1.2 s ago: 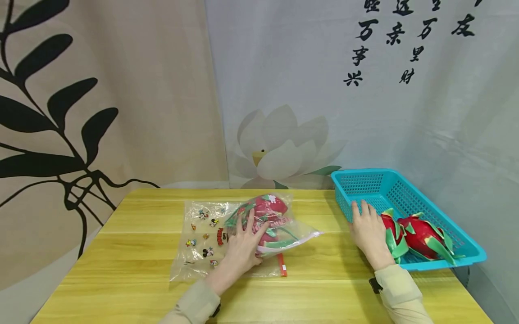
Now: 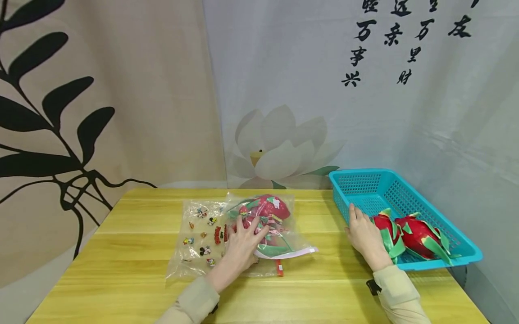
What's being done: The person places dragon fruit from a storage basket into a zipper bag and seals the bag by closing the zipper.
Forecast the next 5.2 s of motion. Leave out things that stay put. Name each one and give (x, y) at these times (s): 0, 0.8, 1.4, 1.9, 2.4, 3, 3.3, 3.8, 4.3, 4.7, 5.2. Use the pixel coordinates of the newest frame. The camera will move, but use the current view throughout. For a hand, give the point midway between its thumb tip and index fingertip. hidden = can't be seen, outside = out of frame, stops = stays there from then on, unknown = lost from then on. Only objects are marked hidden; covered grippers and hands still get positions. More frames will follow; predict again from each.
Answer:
pink-zipper bag filled with dragon fruit: (263, 225) (252, 215) (187, 198) (152, 206) (147, 210) (145, 213) stops
cartoon-printed bag with red zipper: (219, 239) (219, 239) (219, 239) (219, 239) (219, 239) (219, 239) (219, 239) (219, 239) (228, 234) (239, 229) (246, 225)
left hand: (259, 242) (239, 228) (179, 215) (147, 223) (140, 224) (145, 232) (166, 234) (245, 242) (275, 260) (278, 272) (271, 274)

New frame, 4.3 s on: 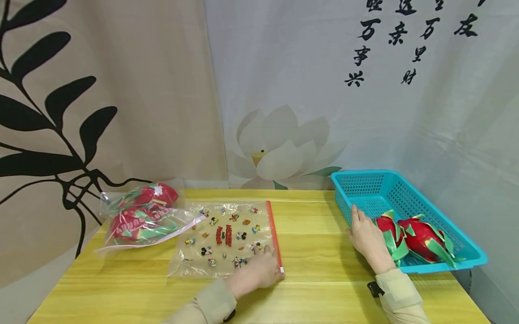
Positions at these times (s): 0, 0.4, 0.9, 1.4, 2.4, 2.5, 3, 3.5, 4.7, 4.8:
cartoon-printed bag with red zipper: (227, 238) (238, 233) (246, 229) (249, 230) (249, 227) (248, 226) (249, 221) (250, 217) (248, 221) (249, 222)
left hand: (276, 260) (279, 273) (272, 274) (262, 282) (256, 256) (252, 250) (250, 241) (245, 229) (233, 192) (235, 192)
right hand: (345, 216) (345, 217) (345, 217) (345, 217) (345, 216) (345, 217) (305, 216) (284, 225) (269, 249) (269, 250)

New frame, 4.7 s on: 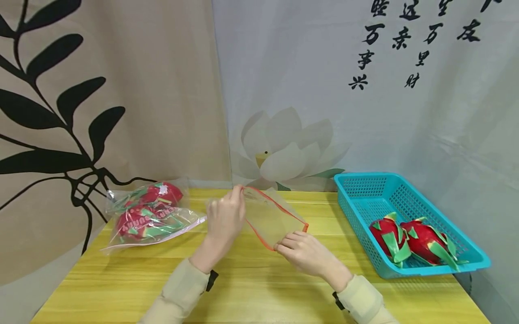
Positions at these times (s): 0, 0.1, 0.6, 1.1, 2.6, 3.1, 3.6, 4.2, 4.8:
cartoon-printed bag with red zipper: (259, 216) (260, 217) (260, 216) (259, 217) (273, 216) (272, 218) (270, 218) stops
red dragon fruit with green leaves: (390, 238) (390, 238) (390, 238) (390, 238) (390, 238) (390, 237) (389, 235) (379, 221) (372, 199)
left hand: (238, 191) (239, 192) (239, 188) (242, 185) (248, 195) (249, 196) (246, 197) stops
right hand: (273, 248) (272, 249) (271, 251) (271, 255) (366, 207) unknown

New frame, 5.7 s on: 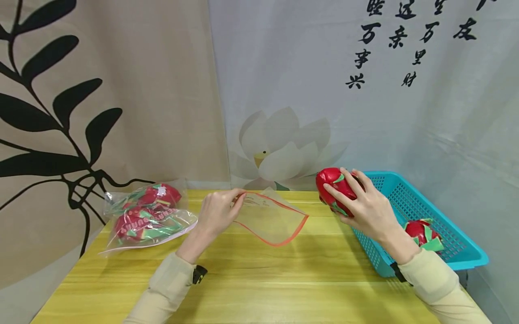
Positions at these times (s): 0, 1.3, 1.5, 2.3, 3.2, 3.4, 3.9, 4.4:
cartoon-printed bag with red zipper: (266, 215) (256, 200) (255, 200) (254, 210) (249, 215) (248, 215) (247, 217) (252, 222)
red dragon fruit with green leaves: (341, 192) (279, 212) (277, 213) (269, 215) (267, 218) (269, 217) (269, 217) (266, 223)
left hand: (241, 195) (246, 185) (248, 187) (252, 188) stops
right hand: (326, 200) (276, 226) (273, 228) (261, 230) (258, 230) (259, 228) (260, 227) (259, 235)

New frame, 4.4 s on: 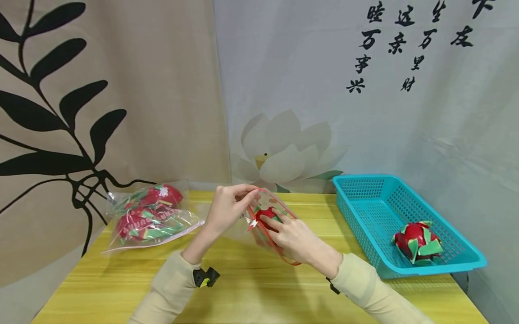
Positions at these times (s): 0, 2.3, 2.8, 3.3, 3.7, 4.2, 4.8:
cartoon-printed bag with red zipper: (254, 222) (240, 226) stops
red dragon fruit with green leaves: (268, 223) (247, 238) stops
red dragon fruit with green leaves: (417, 242) hidden (407, 236) (404, 234) (404, 212) (378, 187) (338, 185)
left hand: (256, 192) (242, 174) (234, 184) (225, 189) (224, 187) (227, 186) (228, 185)

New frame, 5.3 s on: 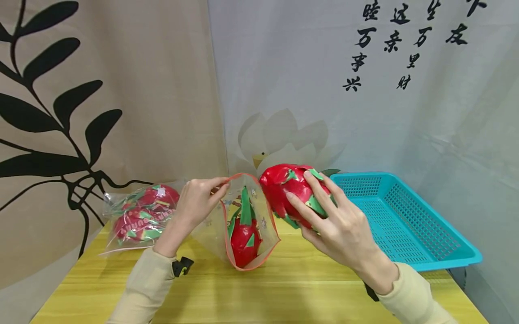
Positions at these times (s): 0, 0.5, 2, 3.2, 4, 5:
cartoon-printed bag with red zipper: (238, 222) (224, 224) (228, 225) (225, 219) (237, 216) (263, 215)
red dragon fruit with green leaves: (245, 236) (242, 251) (240, 246) (224, 234) (228, 231) (265, 236)
red dragon fruit with green leaves: (292, 192) (247, 217) (237, 212) (237, 215) (249, 217) (270, 207)
left hand: (225, 184) (224, 186) (220, 187) (212, 176) (220, 174) (229, 185)
right hand: (291, 206) (247, 231) (229, 224) (232, 225) (277, 217) (297, 184)

